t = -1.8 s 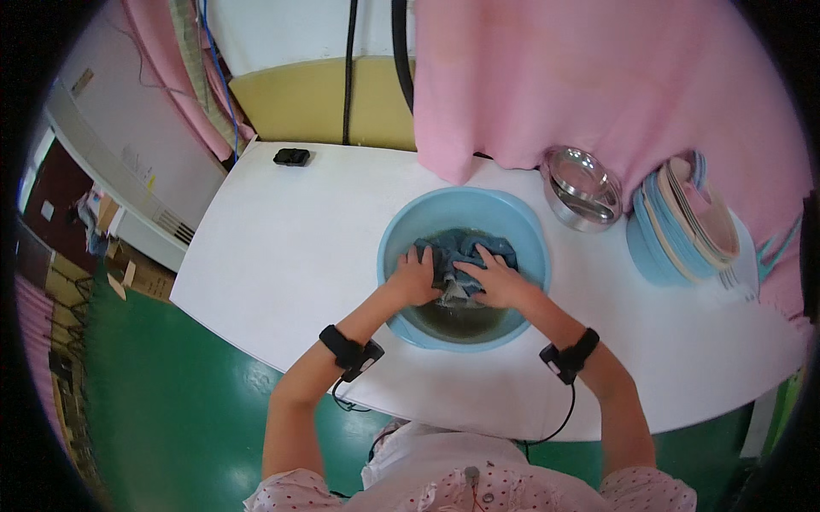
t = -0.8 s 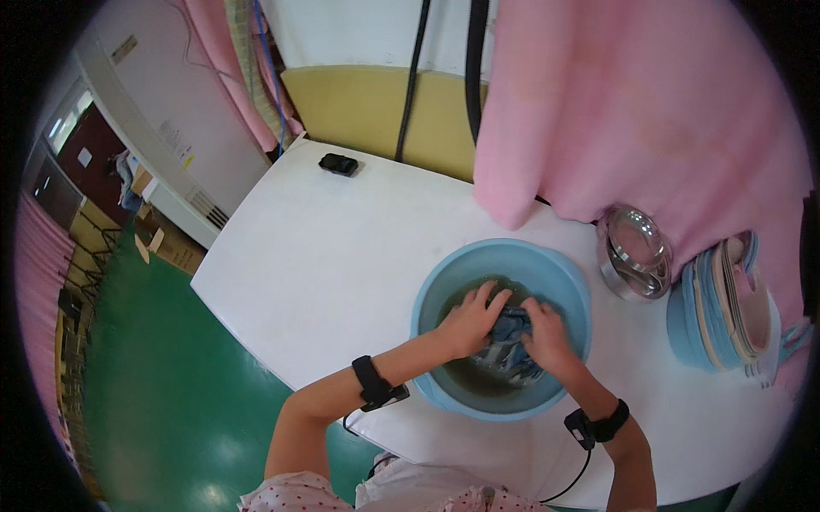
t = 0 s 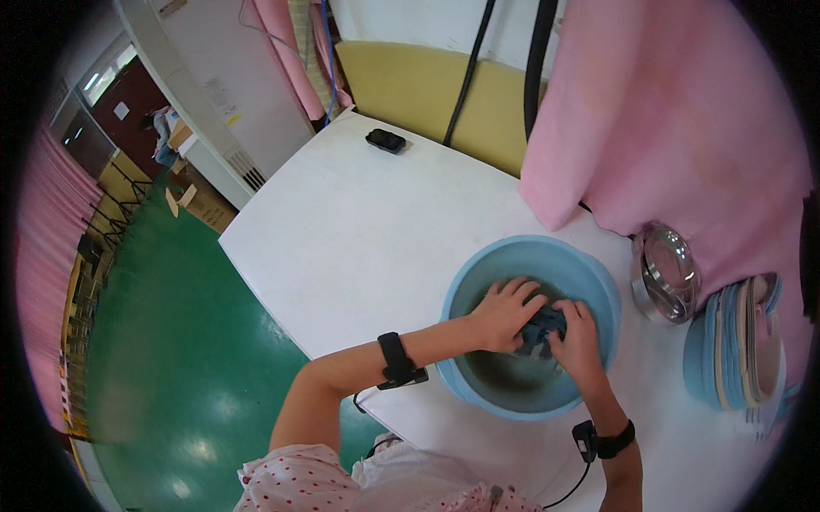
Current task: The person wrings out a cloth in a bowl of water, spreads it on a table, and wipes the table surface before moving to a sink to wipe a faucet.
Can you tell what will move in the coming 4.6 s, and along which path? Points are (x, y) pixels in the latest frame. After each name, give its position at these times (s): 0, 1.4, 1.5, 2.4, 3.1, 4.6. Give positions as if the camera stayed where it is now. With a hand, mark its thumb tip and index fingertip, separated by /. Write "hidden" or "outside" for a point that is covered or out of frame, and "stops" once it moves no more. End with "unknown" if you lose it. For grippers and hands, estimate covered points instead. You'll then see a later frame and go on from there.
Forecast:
blue bear-print cloth: (541, 329) (514, 325) (530, 315) (538, 302) (531, 288) (511, 314)
left hand: (519, 324)/(539, 294) (479, 339)/(502, 301) (500, 322)/(515, 288) (497, 334)/(561, 284) (534, 285)/(537, 269) (534, 292)/(524, 295)
right hand: (551, 326)/(554, 300) (536, 339)/(538, 296) (546, 319)/(558, 275) (501, 341)/(525, 293) (527, 316)/(554, 282) (517, 328)/(537, 303)

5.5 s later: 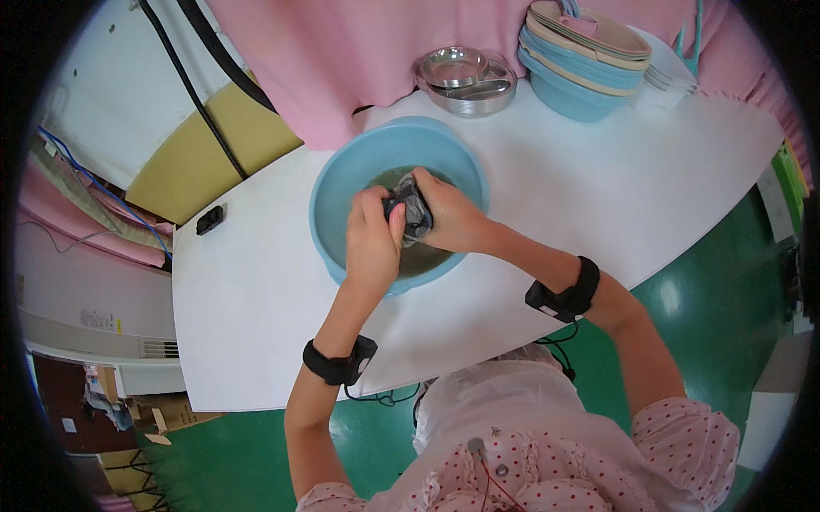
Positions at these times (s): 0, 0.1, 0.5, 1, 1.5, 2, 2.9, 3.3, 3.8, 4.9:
blue bear-print cloth: (411, 210) (416, 217) (449, 258) (486, 271) (538, 306) (565, 283) (536, 271) (534, 267) (531, 283) (440, 340)
left hand: (396, 202)/(387, 190) (404, 204)/(395, 194) (432, 285)/(423, 229) (425, 290)/(440, 250) (522, 278)/(554, 258) (475, 316)/(500, 310) (410, 365)/(414, 352) (414, 359)/(417, 339) (462, 325)/(478, 303) (363, 350)/(352, 334)
right hand: (413, 227)/(413, 190) (419, 235)/(422, 198) (468, 296)/(474, 236) (556, 267)/(566, 252) (537, 288)/(549, 242) (622, 242)/(612, 242) (497, 313)/(483, 297) (546, 283)/(539, 262) (526, 342)/(508, 322) (490, 330)/(482, 317)

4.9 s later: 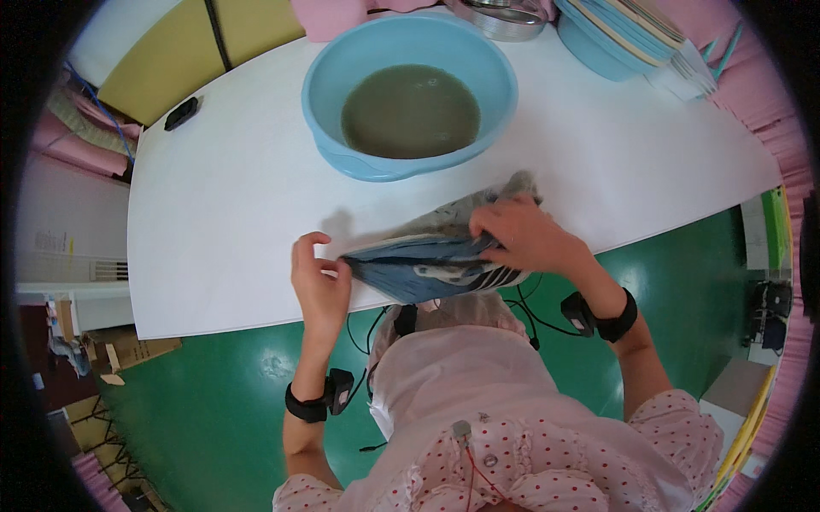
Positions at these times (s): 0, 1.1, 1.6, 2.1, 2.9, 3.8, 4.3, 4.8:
blue bear-print cloth: (436, 255) (343, 272) (355, 277) (343, 342) (298, 344) (308, 382) (329, 443) (262, 392)
left hand: (335, 264)/(325, 241) (321, 325)/(304, 315) (315, 330)/(286, 320) (197, 356)/(188, 348) (210, 358)/(201, 338) (147, 387)/(142, 380) (143, 421)/(140, 417) (147, 367)/(144, 371)
right hand: (490, 255)/(483, 237) (412, 286)/(397, 255) (431, 308)/(430, 289) (480, 342)/(476, 324) (370, 329)/(329, 305) (465, 322)/(430, 285) (498, 373)/(442, 261) (332, 300)/(286, 271)

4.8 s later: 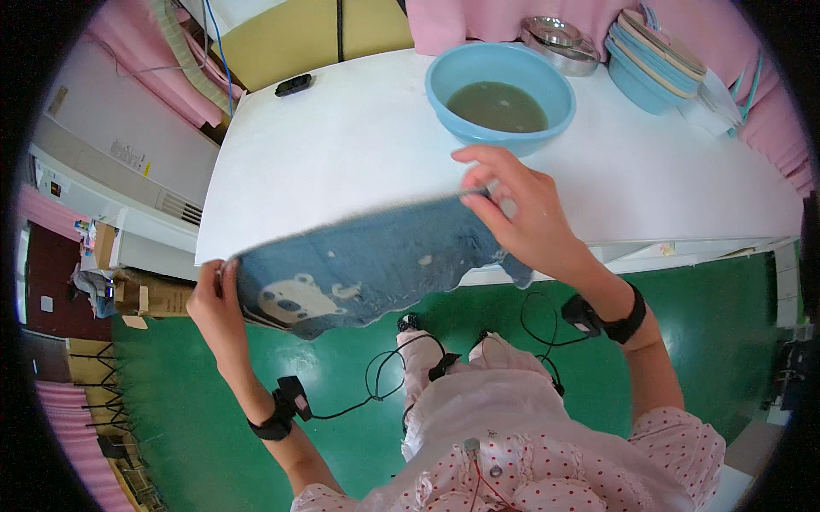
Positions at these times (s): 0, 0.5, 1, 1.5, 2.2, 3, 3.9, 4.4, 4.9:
blue bear-print cloth: (374, 265) (349, 219) (351, 217) (335, 214) (275, 177) (365, 121) (295, 220) (408, 228) (424, 226)
left hand: (227, 254)/(220, 260) (281, 252)/(271, 228) (290, 249)/(281, 221) (258, 249)/(249, 228) (239, 242)/(230, 224) (240, 243)/(235, 225) (243, 245)/(231, 232) (336, 267)/(340, 250) (373, 265)/(358, 238)
right hand: (463, 194)/(447, 152) (364, 256)/(346, 233) (367, 244)/(354, 219) (366, 264)/(347, 243) (263, 204)/(254, 187) (378, 152)/(380, 132) (344, 253)/(338, 244) (455, 249)/(458, 224) (465, 243)/(478, 217)

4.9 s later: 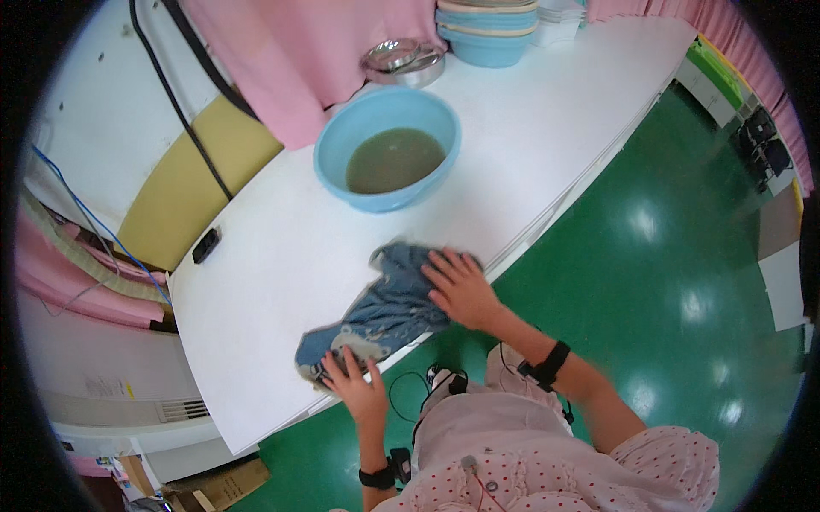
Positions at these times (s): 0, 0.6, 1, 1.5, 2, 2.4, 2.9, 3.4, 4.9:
blue bear-print cloth: (384, 311) (478, 237) (509, 184) (491, 172) (479, 186) (483, 209) (527, 183) (584, 130) (597, 103)
left hand: (368, 368)/(339, 354) (448, 299)/(422, 276) (485, 239)/(455, 223) (490, 203)/(457, 200) unknown
right hand: (426, 301)/(421, 273) (523, 207)/(522, 183) (537, 152)/(538, 131) (492, 112)/(489, 98) (461, 165)/(445, 155) (498, 230)/(461, 216) (542, 187)/(520, 169) (599, 129)/(583, 117) (597, 84)/(584, 78)

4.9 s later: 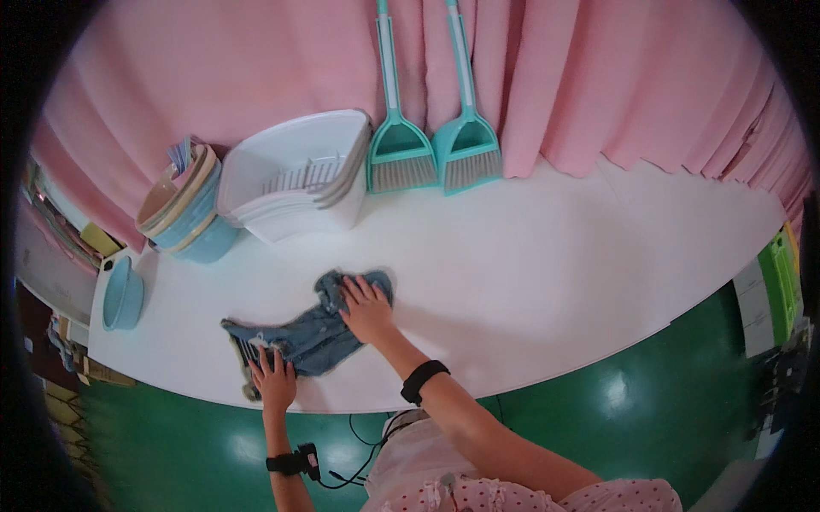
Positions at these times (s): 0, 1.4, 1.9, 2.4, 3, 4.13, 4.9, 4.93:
blue bear-print cloth: (311, 333) (384, 257) (458, 252) (606, 234) (591, 308) (527, 202) (562, 283) (559, 288)
left hand: (289, 362)/(276, 347) (342, 378)/(322, 360) (342, 377)/(321, 364) (391, 380)/(363, 376) (473, 366)/(459, 343) (479, 368)/(461, 348) (478, 362)/(465, 343) (478, 362)/(465, 343)
right hand: (342, 306)/(347, 283) (387, 264)/(366, 242) (475, 273)/(455, 248) (616, 250)/(616, 225) (584, 341)/(580, 303) (533, 206)/(525, 184) (551, 318)/(556, 273) (545, 326)/(551, 280)

